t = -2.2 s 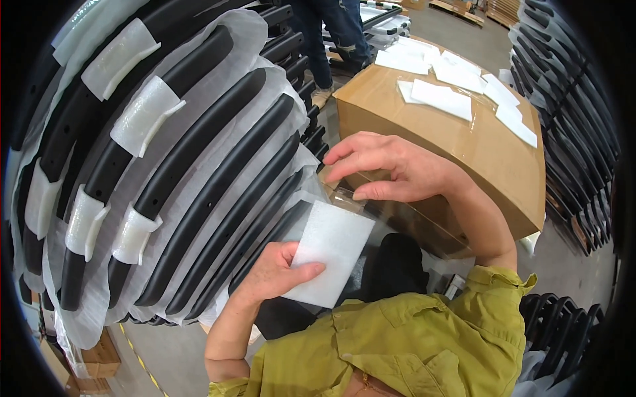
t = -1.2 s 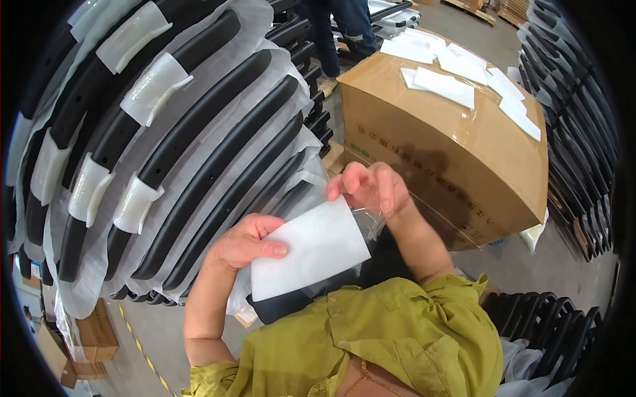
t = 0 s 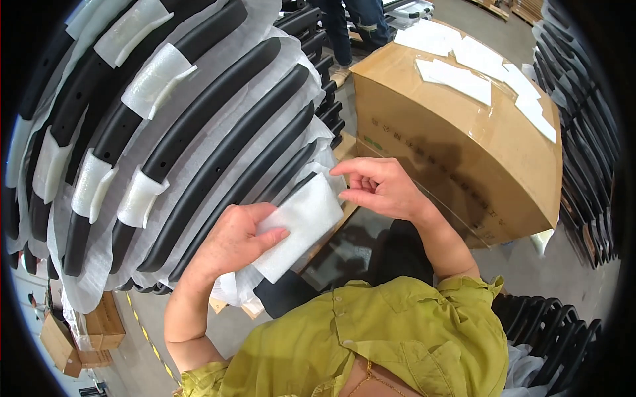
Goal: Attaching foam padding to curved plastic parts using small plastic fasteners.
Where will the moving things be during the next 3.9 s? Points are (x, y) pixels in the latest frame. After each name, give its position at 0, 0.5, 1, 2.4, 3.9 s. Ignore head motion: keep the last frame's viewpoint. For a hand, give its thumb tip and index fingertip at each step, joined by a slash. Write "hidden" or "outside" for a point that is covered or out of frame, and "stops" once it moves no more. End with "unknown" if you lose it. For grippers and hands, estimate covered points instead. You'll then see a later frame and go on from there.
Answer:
white foam pad with tape: (296, 226) (298, 239) (278, 230) (214, 130) (210, 102)
left hand: (282, 233)/(276, 224) (270, 243)/(275, 231) (268, 233)/(266, 220) (191, 104)/(187, 100) (217, 110)/(197, 98)
right hand: (347, 192)/(342, 176) (382, 223)/(381, 220) (354, 187)/(346, 179) (231, 129)/(231, 131) (256, 158)/(256, 152)

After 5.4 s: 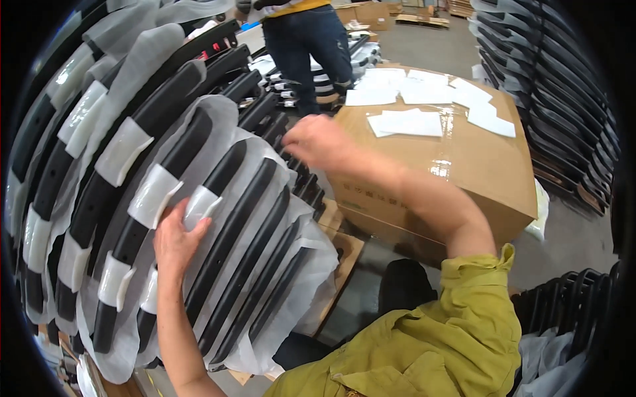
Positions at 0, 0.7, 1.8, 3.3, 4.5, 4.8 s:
white foam pad with tape: (411, 123) (421, 126) (356, 163) (352, 206) (337, 241) (323, 281)
white foam pad with tape: (378, 126) (378, 126) (401, 134) (401, 138) (403, 139) (393, 142)
left hand: (206, 221)/(187, 200) (209, 215)/(186, 198) (345, 167)/(356, 165) (355, 181)/(360, 184) (323, 216)/(319, 207) (322, 250)/(319, 248)
right hand: (292, 148)/(292, 144) (420, 117)/(419, 106) (401, 138)/(397, 136) (377, 156)/(381, 146) (383, 148)/(386, 142) (338, 197)/(330, 171)

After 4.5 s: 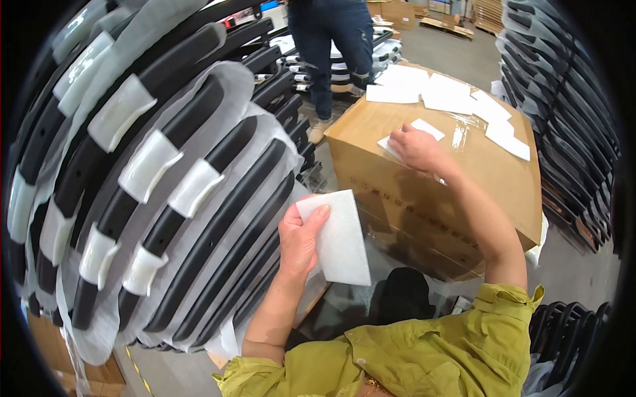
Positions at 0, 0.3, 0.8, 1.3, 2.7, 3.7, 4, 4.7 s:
white foam pad with tape: (338, 236) (314, 279) (265, 323) (234, 291) (188, 278) (188, 275) (183, 279) (183, 279)
white foam pad with tape: (413, 139) (405, 140) (405, 140) (405, 140) (405, 140) (405, 140) (403, 145) (395, 125)
left hand: (325, 209)/(321, 198) (319, 244)/(316, 241) (263, 323)/(258, 316) (183, 272)/(179, 266) (202, 294)/(194, 276) (183, 278)/(175, 270) (172, 271)/(170, 267) (170, 283)/(168, 265)
right hand: (392, 144)/(396, 140) (344, 190)/(339, 162) (329, 275)/(321, 271) (261, 289)/(256, 288) (211, 297)/(209, 290) (204, 261)/(218, 276) (380, 130)/(396, 132) (400, 133)/(410, 126)

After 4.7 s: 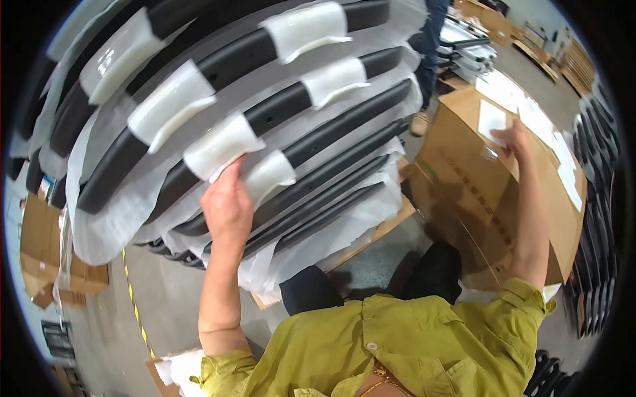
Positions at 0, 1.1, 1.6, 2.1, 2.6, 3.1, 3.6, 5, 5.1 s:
white foam pad with tape: (493, 122) (350, 148) (347, 150) (349, 122) (349, 115) (356, 110) (346, 124) stops
white foam pad with tape: (495, 95) (495, 95) (495, 95) (495, 95) (495, 95) (495, 95) (487, 92) (351, 252) (337, 250)
left hand: (234, 180)/(242, 157) (323, 102)/(315, 97) (326, 110)/(314, 114) (341, 142)/(340, 133) (336, 134)/(332, 105) (346, 120)/(336, 108) (320, 113)/(322, 100) (337, 253)/(340, 238) (315, 232)/(315, 213)
right hand: (494, 131)/(504, 129) (358, 143)/(352, 141) (350, 172)/(346, 170) (347, 142)/(345, 152) (351, 129)/(349, 144) (370, 92)/(358, 117) (476, 84)/(477, 77) (373, 252)/(363, 237) (361, 251)/(354, 245)

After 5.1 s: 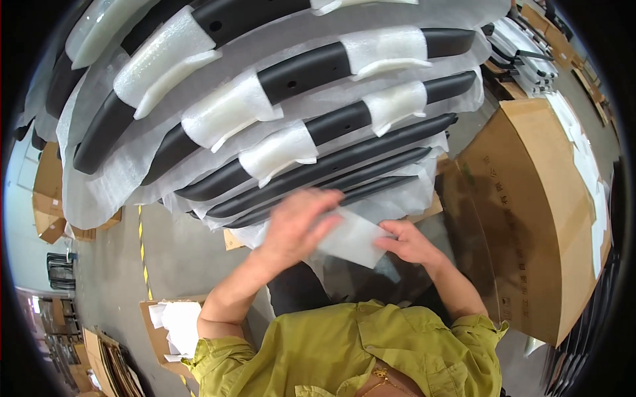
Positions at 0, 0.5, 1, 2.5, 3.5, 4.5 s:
white foam pad with tape: (352, 237) (301, 203) (297, 184) (281, 182) stops
white foam pad with tape: hidden hidden hidden (595, 251) (401, 216) (377, 150)
left hand: (332, 217)/(337, 198) (273, 181)/(264, 183) (288, 208)/(286, 200) (249, 162)/(241, 158) (376, 202)/(370, 192) (353, 153)/(350, 148)
right hand: (377, 245)/(371, 236) (312, 207)/(307, 204) (305, 213)/(306, 219) (591, 256)/(596, 270) (405, 217)/(401, 207) (370, 167)/(368, 176)

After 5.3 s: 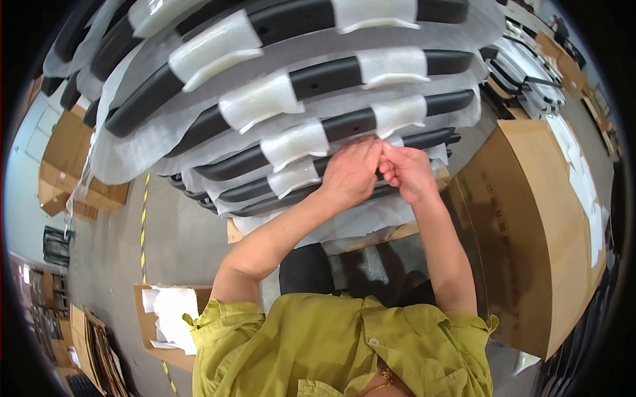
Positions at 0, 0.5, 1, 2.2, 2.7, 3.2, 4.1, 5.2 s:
white foam pad with tape: hidden hidden hidden (570, 178) (575, 184) (567, 190) (408, 195) (393, 223)
white foam pad with tape: hidden hidden hidden hidden hidden hidden (409, 243) (582, 246)
left hand: (373, 170)/(380, 141) (389, 150)/(380, 149) (381, 162)/(384, 143) (287, 187)/(279, 160) (305, 181)/(292, 155) (342, 218)/(342, 188) (402, 214)/(405, 208) (383, 229)/(386, 225)
right hand: (385, 141)/(381, 159) (389, 169)/(384, 169) (310, 188)/(296, 172) (573, 185)/(573, 165) (572, 182)/(574, 166) (571, 166)/(570, 165) (409, 252)/(405, 235) (593, 228)/(595, 229)

